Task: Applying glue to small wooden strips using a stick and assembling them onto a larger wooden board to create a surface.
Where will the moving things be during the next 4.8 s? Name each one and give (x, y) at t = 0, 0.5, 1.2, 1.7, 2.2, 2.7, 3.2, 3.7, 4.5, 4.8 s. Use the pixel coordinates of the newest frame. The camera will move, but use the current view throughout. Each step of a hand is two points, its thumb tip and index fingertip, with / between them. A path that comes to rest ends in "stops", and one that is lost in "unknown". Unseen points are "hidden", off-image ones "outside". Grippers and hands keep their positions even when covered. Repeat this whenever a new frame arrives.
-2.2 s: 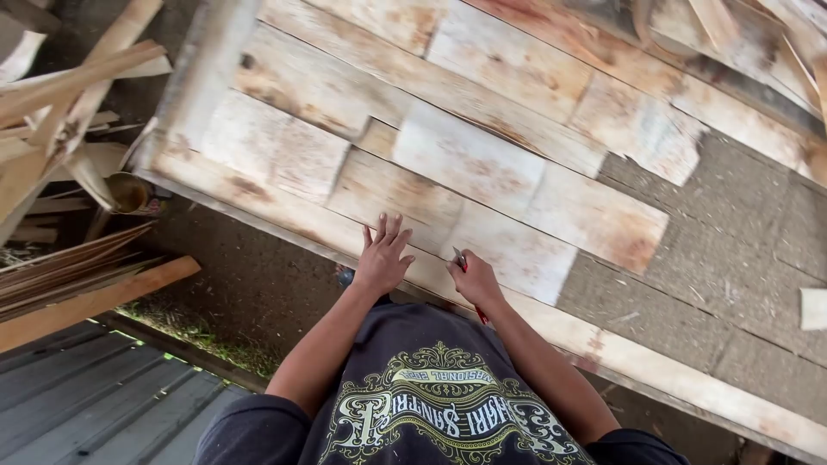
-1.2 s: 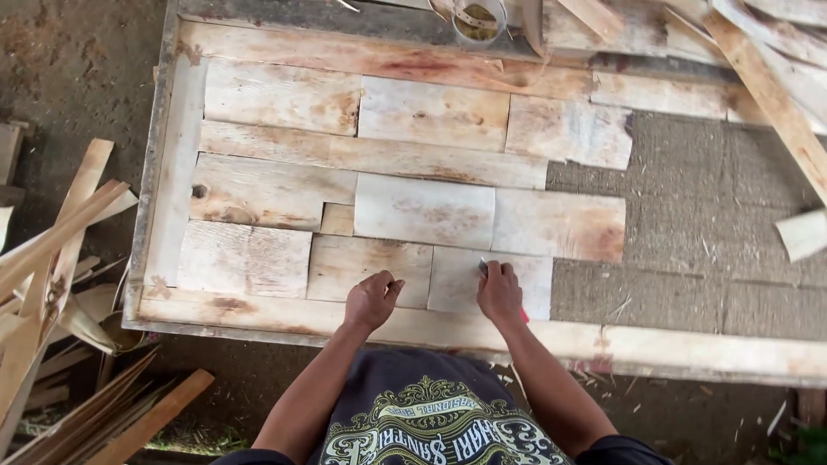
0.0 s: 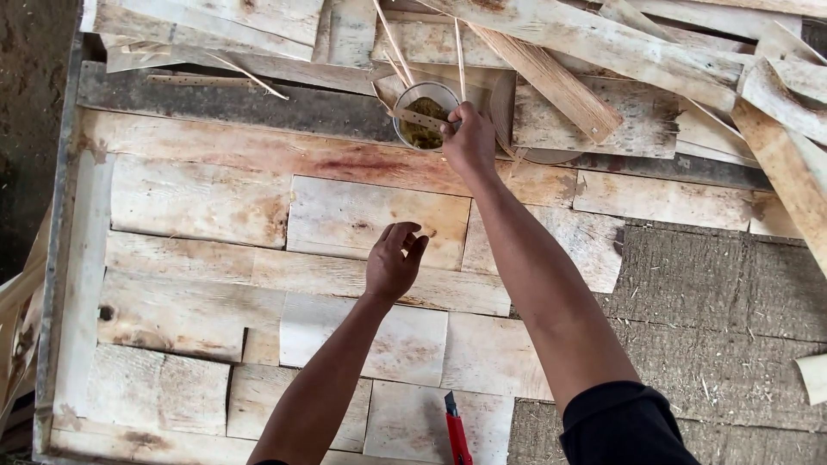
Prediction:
clear cup of brown glue: (426, 116) (402, 258) (363, 426) (353, 430) (360, 423) stops
thin tan wooden strip: (421, 119) (393, 248) (353, 433) (357, 428) (365, 433) (367, 435) (352, 459) (357, 431) (355, 422) (344, 427)
left hand: (424, 240)/(418, 231) (392, 299)/(366, 279) (337, 451)/(328, 416) (316, 446)/(307, 424) outside/(366, 438) outside/(364, 431) outside/(345, 415) (352, 434)/(354, 411) (346, 420)/(341, 416) (332, 420)/(331, 421)
right hand: (441, 127)/(447, 122) (421, 269)/(427, 262) (370, 445)/(375, 448) (368, 449)/(375, 449) (371, 439)/(378, 441) (379, 450)/(388, 453) outside (376, 444)/(382, 443) (368, 427)/(385, 433) (360, 428)/(387, 431)

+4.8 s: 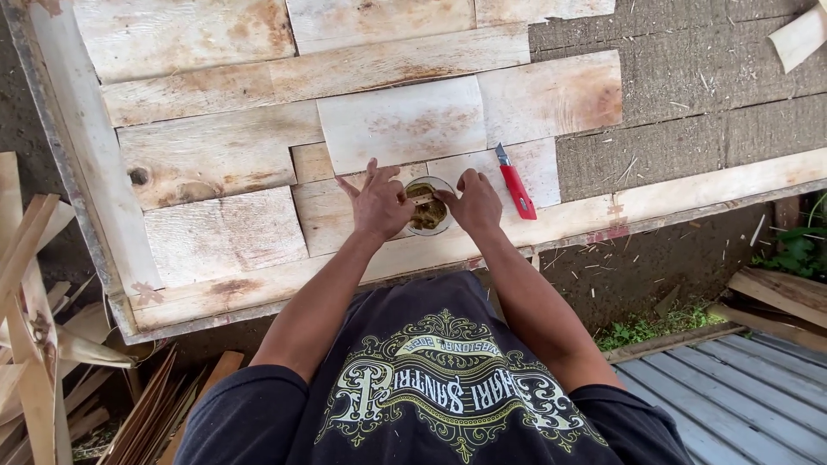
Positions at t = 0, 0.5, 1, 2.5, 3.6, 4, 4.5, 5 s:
thin tan wooden strip: (423, 198) (368, 208) (361, 231) (335, 183) (322, 191) (325, 192) (321, 190) (315, 191)
left hand: (407, 203)/(407, 205) (361, 216)/(355, 218) (344, 240)/(336, 239) (297, 195)/(289, 139) (286, 220)/(270, 176) stops
right hand: (438, 193)/(462, 189) (406, 187)/(406, 172) (376, 228)/(374, 225) (317, 232)/(333, 219) (304, 236)/(319, 217) (311, 236)/(323, 217) (308, 239)/(316, 211) (306, 237)/(312, 202)

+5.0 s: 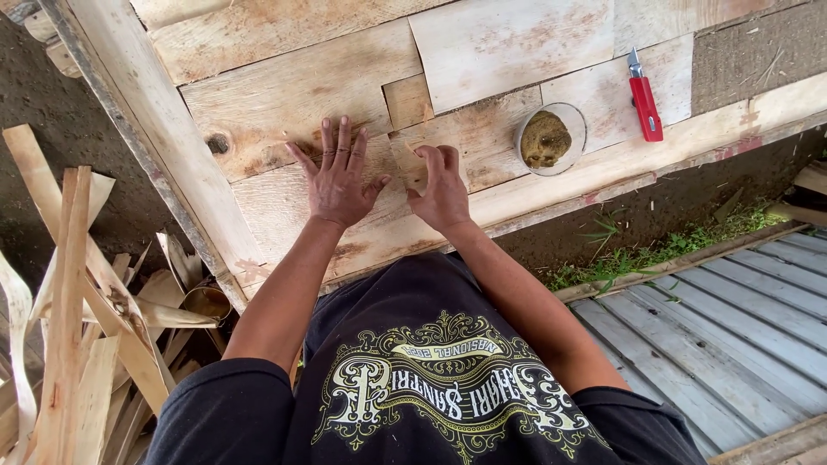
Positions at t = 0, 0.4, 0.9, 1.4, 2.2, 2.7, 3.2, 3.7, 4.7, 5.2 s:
thin tan wooden strip: (417, 139) (419, 140) (418, 128) (419, 121) (421, 119) (419, 123) (420, 149) (420, 133) (392, 123) (401, 120)
right hand: (410, 193)/(417, 153) (408, 186)/(426, 148) (408, 180)/(427, 145) (408, 181)/(422, 143) (407, 182)/(420, 145) (407, 182)/(420, 146) (404, 183)/(423, 156) (409, 149)/(423, 132) (392, 130)/(395, 118) (397, 123)/(404, 109)

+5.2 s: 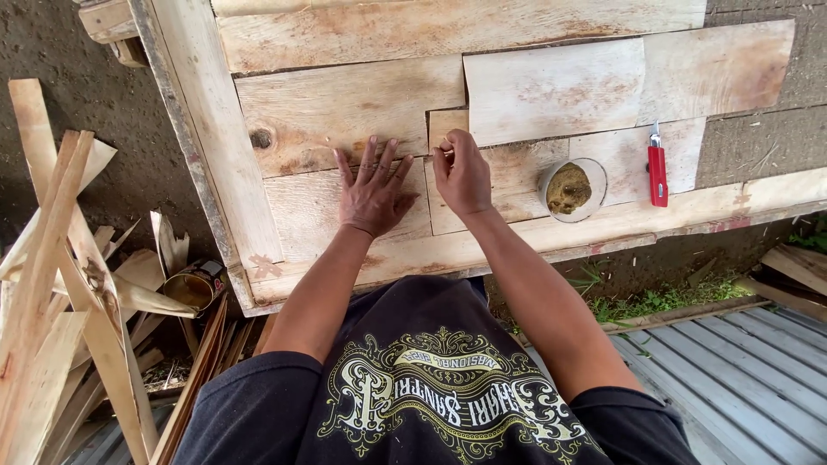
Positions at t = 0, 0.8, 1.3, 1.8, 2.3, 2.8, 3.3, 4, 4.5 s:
thin tan wooden strip: (442, 150) (477, 120) (442, 96) (442, 93) (440, 98) (443, 134) (436, 129) stops
left hand: (415, 196)/(413, 156) (415, 196)/(413, 157) (413, 196)/(413, 157) (415, 198)/(413, 157) (416, 198)/(413, 157) (410, 187)/(411, 156) (367, 235)/(347, 196) (370, 234)/(351, 196) (372, 230)/(351, 194)
right hand: (438, 151)/(448, 140) (452, 197)/(485, 128) (436, 168)/(454, 106) (439, 162)/(459, 101) (441, 164)/(458, 106) (424, 187)/(447, 140) stops

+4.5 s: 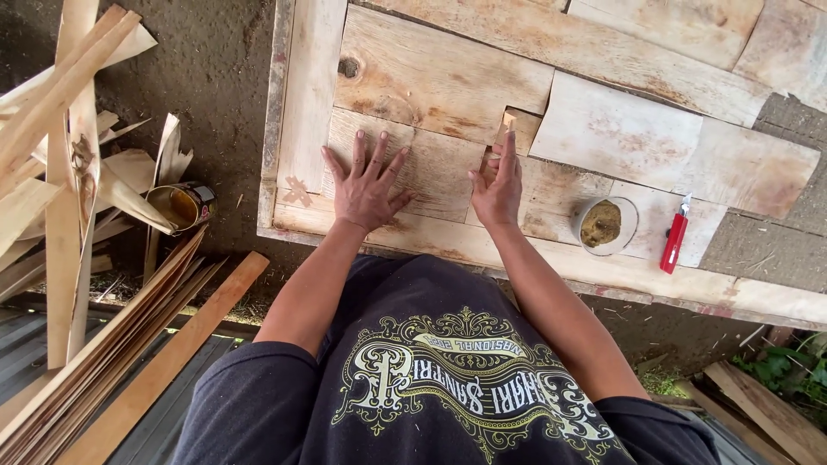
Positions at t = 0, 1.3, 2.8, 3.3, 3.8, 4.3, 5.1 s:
thin tan wooden strip: (508, 120) (506, 119) (524, 128) (552, 125) (553, 121) (577, 117) (549, 93)
left hand: (413, 193)/(406, 151) (441, 166)/(445, 123) (453, 172)/(469, 142) stops
right hand: (470, 172)/(512, 133) (467, 174)/(506, 132) (485, 167)/(529, 136) (517, 156)/(561, 131) (519, 154)/(562, 124) (530, 153)/(583, 134) (518, 151)/(552, 104)

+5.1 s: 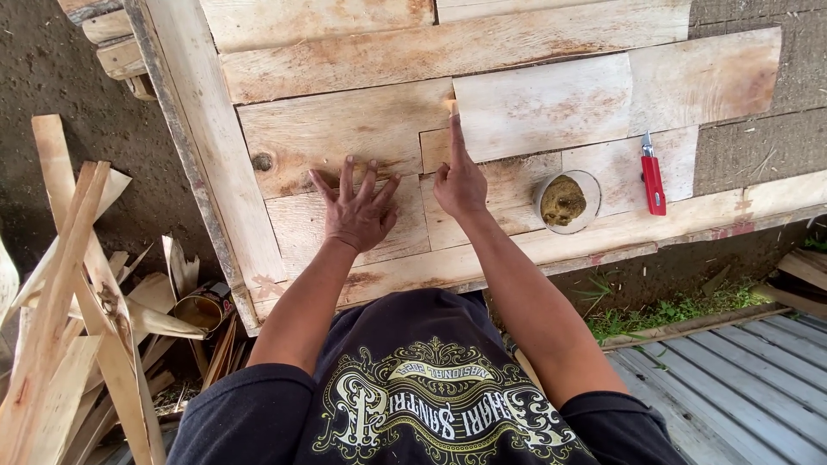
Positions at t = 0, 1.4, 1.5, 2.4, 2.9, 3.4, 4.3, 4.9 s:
thin tan wooden strip: (451, 106) (451, 110) (451, 109) (419, 128) (422, 127) (422, 131) stops
left hand: (394, 207)/(399, 176) (394, 204)/(397, 167) (394, 204)/(398, 170) (401, 179)/(399, 162) (397, 179)/(407, 139) (398, 175)/(405, 126) (404, 170)/(416, 127) (406, 167)/(421, 125)
right hand: (447, 168)/(457, 116) (436, 167)/(455, 120) (435, 168)/(456, 122) (435, 144)/(418, 126) (447, 148)/(426, 134) (447, 155)/(423, 142) stops

